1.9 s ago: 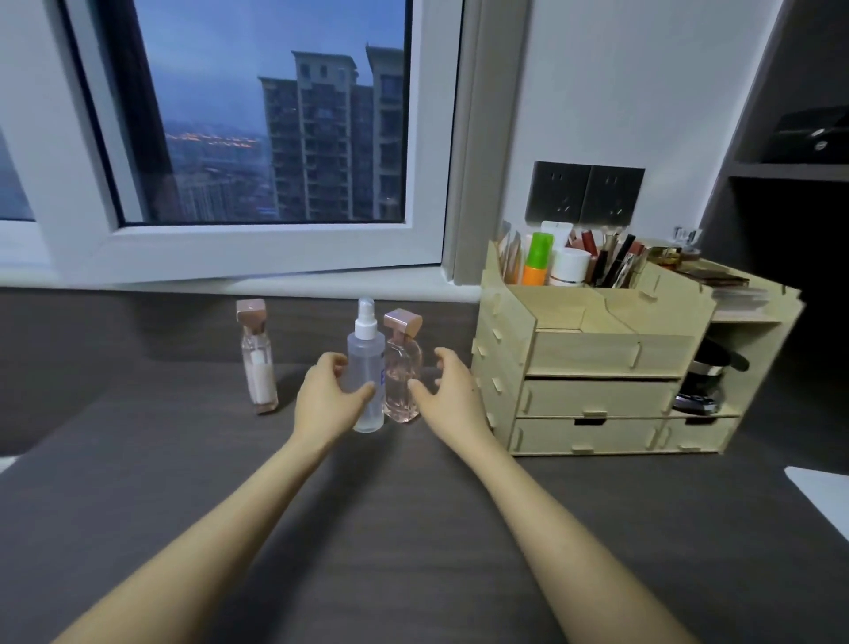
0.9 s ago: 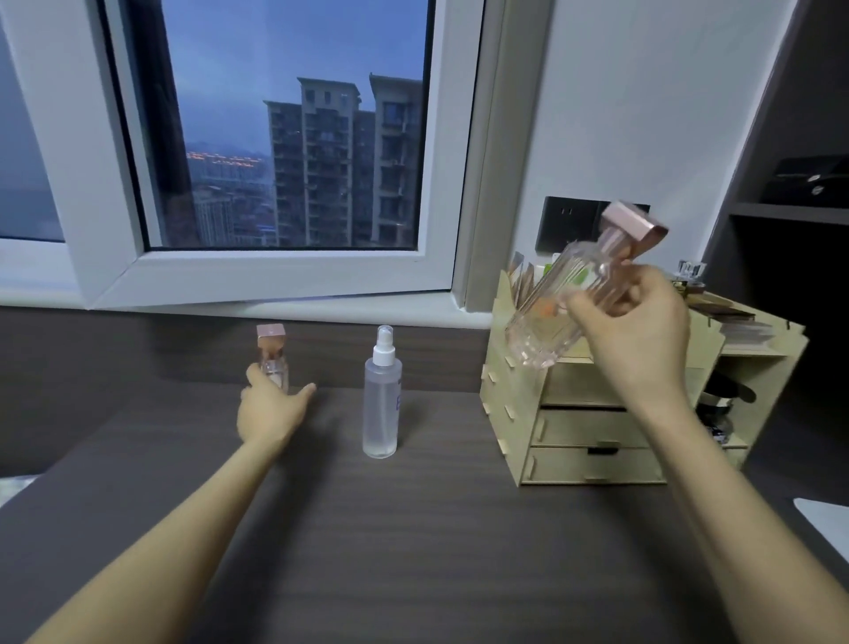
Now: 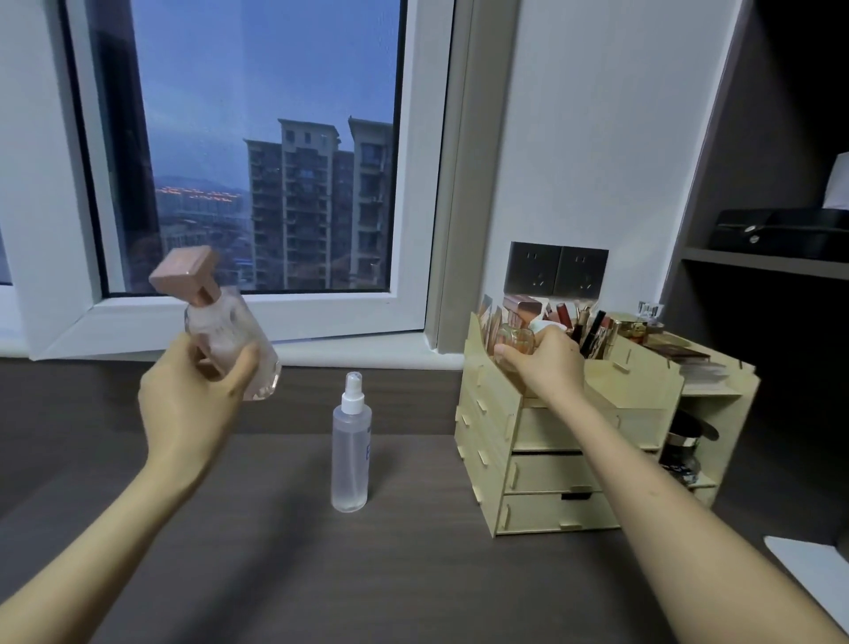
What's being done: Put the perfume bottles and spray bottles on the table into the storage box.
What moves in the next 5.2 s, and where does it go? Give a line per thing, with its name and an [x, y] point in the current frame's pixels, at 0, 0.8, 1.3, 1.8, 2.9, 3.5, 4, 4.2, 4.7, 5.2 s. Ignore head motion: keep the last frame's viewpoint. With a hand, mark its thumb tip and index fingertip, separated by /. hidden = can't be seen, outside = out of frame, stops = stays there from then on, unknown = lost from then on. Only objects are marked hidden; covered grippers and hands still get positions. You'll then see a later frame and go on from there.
milky pink perfume bottle: [220, 325] [603, 304] [567, 337] [541, 351] [538, 352] stops
frosted spray bottle: [350, 449] [350, 449] [350, 449] [350, 449] [357, 454] [506, 359] [610, 327] [578, 346] [574, 354] [572, 358]
left hand: [248, 345]/[227, 361] [636, 325]/[593, 326] [437, 348]/[449, 340] [351, 422]/[325, 381] [376, 443]/[348, 427] [541, 346]/[497, 322] [526, 333]/[523, 317] [506, 348]/[508, 335] [496, 363]/[498, 347] [496, 318]/[506, 316]
right hand: [496, 342]/[533, 354] [577, 364]/[599, 340] [539, 384]/[551, 360] [529, 394]/[535, 373] [544, 393]/[548, 378] [500, 399]/[505, 349] [581, 345]/[607, 334] [558, 372]/[581, 365] [592, 370]/[614, 356] [643, 317]/[630, 303]

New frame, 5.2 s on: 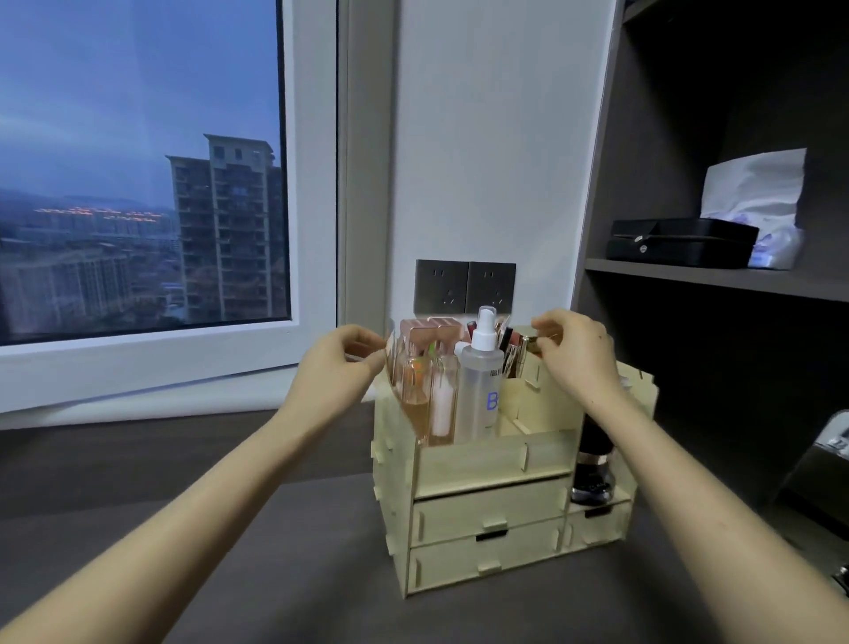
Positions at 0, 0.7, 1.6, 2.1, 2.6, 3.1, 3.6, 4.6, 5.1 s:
bunch of lip glosses and makeup pencils: [511, 349] [511, 349] [492, 341] [488, 337] [486, 341] [488, 341] [489, 337] stops
left hand: [384, 350]/[393, 347] [454, 297]/[452, 304] [475, 339]/[461, 338] [473, 342]/[465, 344] [476, 348]/[459, 352] [466, 347]/[462, 349] [473, 343]/[463, 340] [471, 325]/[463, 335] [472, 328]/[468, 329]
right hand: [544, 334]/[532, 320] [510, 343]/[492, 325] [504, 340]/[502, 334] [480, 334]/[499, 330] [493, 343]/[501, 331] [499, 344]/[503, 337] [502, 343]/[502, 335] [493, 337]/[501, 342] [494, 344]/[502, 334]

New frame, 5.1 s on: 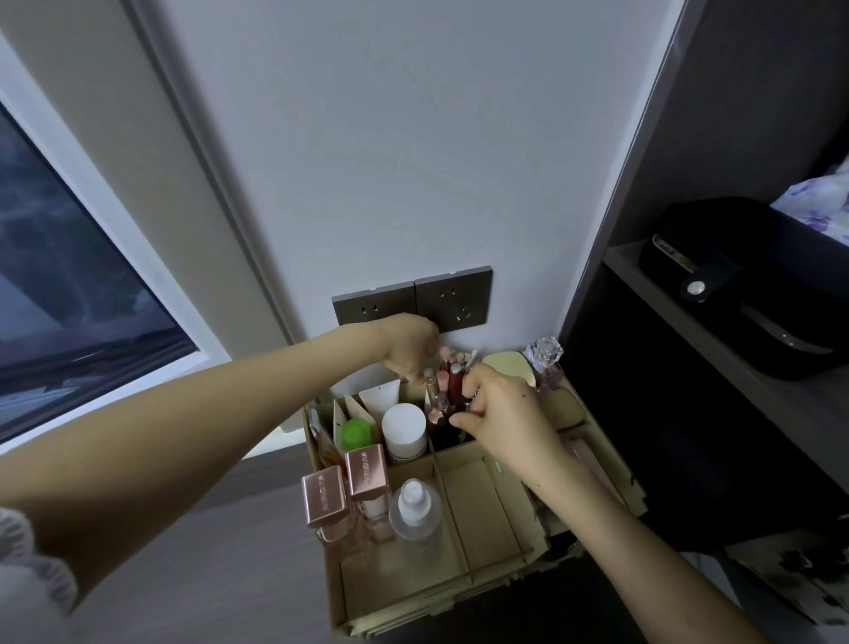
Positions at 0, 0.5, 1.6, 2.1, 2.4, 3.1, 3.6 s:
right hand: [451, 414]/[464, 394] [442, 391]/[463, 369] [468, 394]/[480, 401] [435, 424]/[461, 428] [438, 398]/[460, 405] [436, 399]/[463, 413] [449, 409]/[483, 431]

